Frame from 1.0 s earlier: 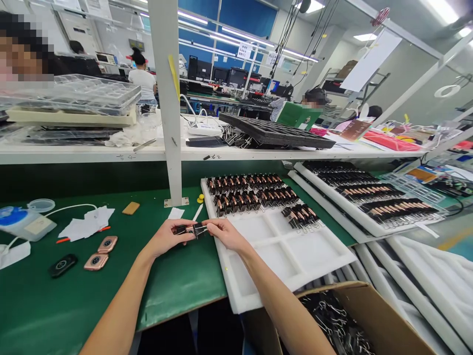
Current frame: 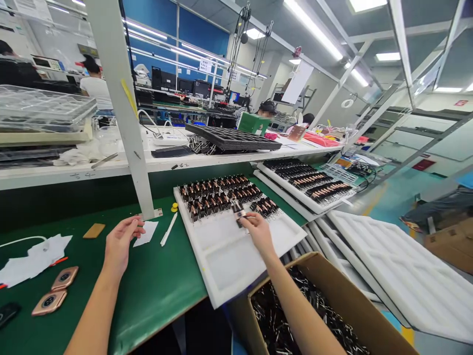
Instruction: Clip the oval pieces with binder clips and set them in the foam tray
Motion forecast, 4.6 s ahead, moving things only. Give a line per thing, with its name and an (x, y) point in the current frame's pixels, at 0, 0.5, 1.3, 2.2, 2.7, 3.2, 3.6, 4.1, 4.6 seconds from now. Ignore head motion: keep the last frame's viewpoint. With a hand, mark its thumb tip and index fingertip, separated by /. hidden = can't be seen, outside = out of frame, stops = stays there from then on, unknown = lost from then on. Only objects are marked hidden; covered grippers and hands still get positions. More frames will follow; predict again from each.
rose-gold oval piece with clip: (239, 213) (257, 209) (254, 209) (251, 212) stops
black binder clip: (241, 221) (260, 213) (257, 212) (255, 217) stops
rose-gold oval piece: (65, 278) (65, 278) (65, 278) (65, 277) (66, 276) (119, 249) (163, 227) (153, 224) (154, 222)
black binder clip: hidden hidden hidden hidden hidden (293, 251) (223, 241) (190, 214) (175, 222)
left hand: (139, 220)/(141, 217) (151, 224)/(149, 221) (152, 225)/(150, 221) (88, 257)/(69, 258) (76, 265)/(59, 265) unknown
right hand: (241, 218)/(244, 216) (257, 214)/(257, 212) (256, 213)/(256, 211) (278, 313)/(276, 310) unknown

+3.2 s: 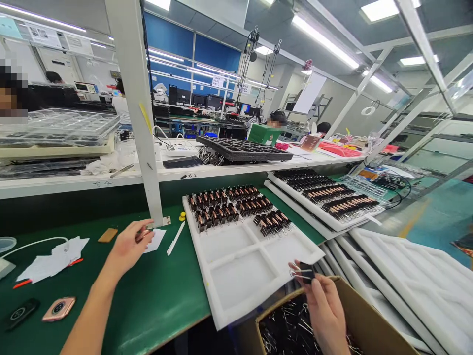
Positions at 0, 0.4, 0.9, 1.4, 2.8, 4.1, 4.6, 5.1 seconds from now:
rose-gold oval piece: (127, 254) (168, 235) (159, 231) (160, 229) (163, 239) (157, 233) stops
black binder clip: (306, 272) (228, 254) (196, 223) (182, 231) (180, 241) (157, 245) stops
right hand: (314, 280)/(310, 278) (233, 242)/(237, 245) (200, 223)/(203, 225) (184, 236)/(182, 243) (187, 238)/(183, 239) unknown

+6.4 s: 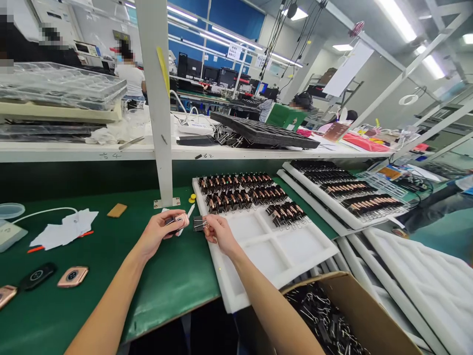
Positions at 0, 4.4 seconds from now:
rose-gold oval piece: (180, 221) (268, 214)
black binder clip: (198, 225) (271, 221)
rose-gold oval piece: (73, 276) (173, 217)
right hand: (205, 217)/(202, 224) (310, 290)/(310, 283)

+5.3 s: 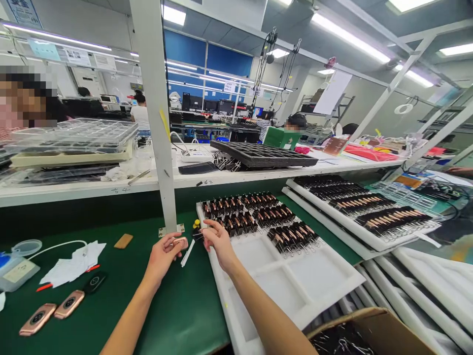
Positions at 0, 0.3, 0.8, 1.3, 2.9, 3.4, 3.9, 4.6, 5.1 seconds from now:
rose-gold oval piece: (178, 243) (181, 244) (181, 242) (185, 245) (180, 245) (181, 246) (179, 246) (180, 245) (187, 254)
black binder clip: (197, 234) (197, 241) (198, 241) (196, 244) (177, 258) stops
black binder clip: hidden hidden hidden hidden hidden hidden hidden (202, 238) (203, 257)
left hand: (187, 240)/(183, 235) (187, 242)/(187, 238) (185, 239)/(184, 235) (190, 242)/(188, 236) (183, 240)/(182, 235) (184, 240)/(183, 235) (183, 240)/(183, 235) (184, 242)/(183, 237) (190, 250)/(193, 245)
right hand: (203, 231)/(204, 224) (202, 234)/(202, 242) stops

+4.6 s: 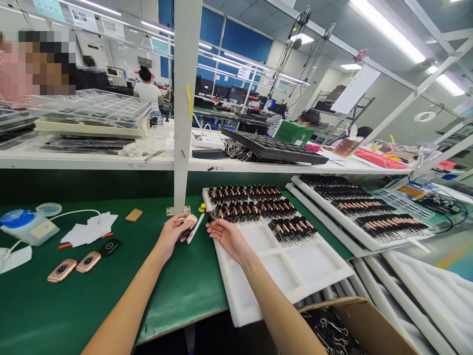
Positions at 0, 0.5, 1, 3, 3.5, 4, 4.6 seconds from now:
rose-gold oval piece: (188, 223) (195, 231) (193, 238) (270, 233) stops
black binder clip: (186, 233) (185, 233) (183, 235) (266, 227) stops
black binder clip: (211, 218) (211, 234) (204, 239) (273, 241) stops
black oval piece: (110, 247) (110, 247) (110, 247) (161, 226) (194, 222) stops
left hand: (195, 219)/(192, 216) (200, 227)/(201, 224) (202, 237)/(204, 231) (173, 225)/(160, 222) (204, 224)/(197, 219) (203, 225)/(198, 220) (200, 223)/(194, 219)
right hand: (220, 218)/(216, 226) (220, 227)/(214, 234) (212, 235)/(205, 239) unknown

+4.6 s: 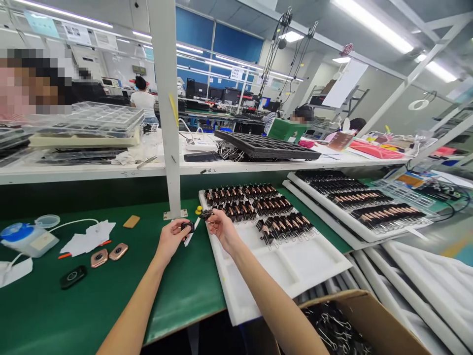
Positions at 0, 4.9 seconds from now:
black oval piece: (186, 226) (181, 235)
black binder clip: (206, 215) (171, 241)
left hand: (194, 226)/(190, 222) (182, 238)/(181, 230)
right hand: (214, 209)/(211, 218) (204, 226)/(195, 230)

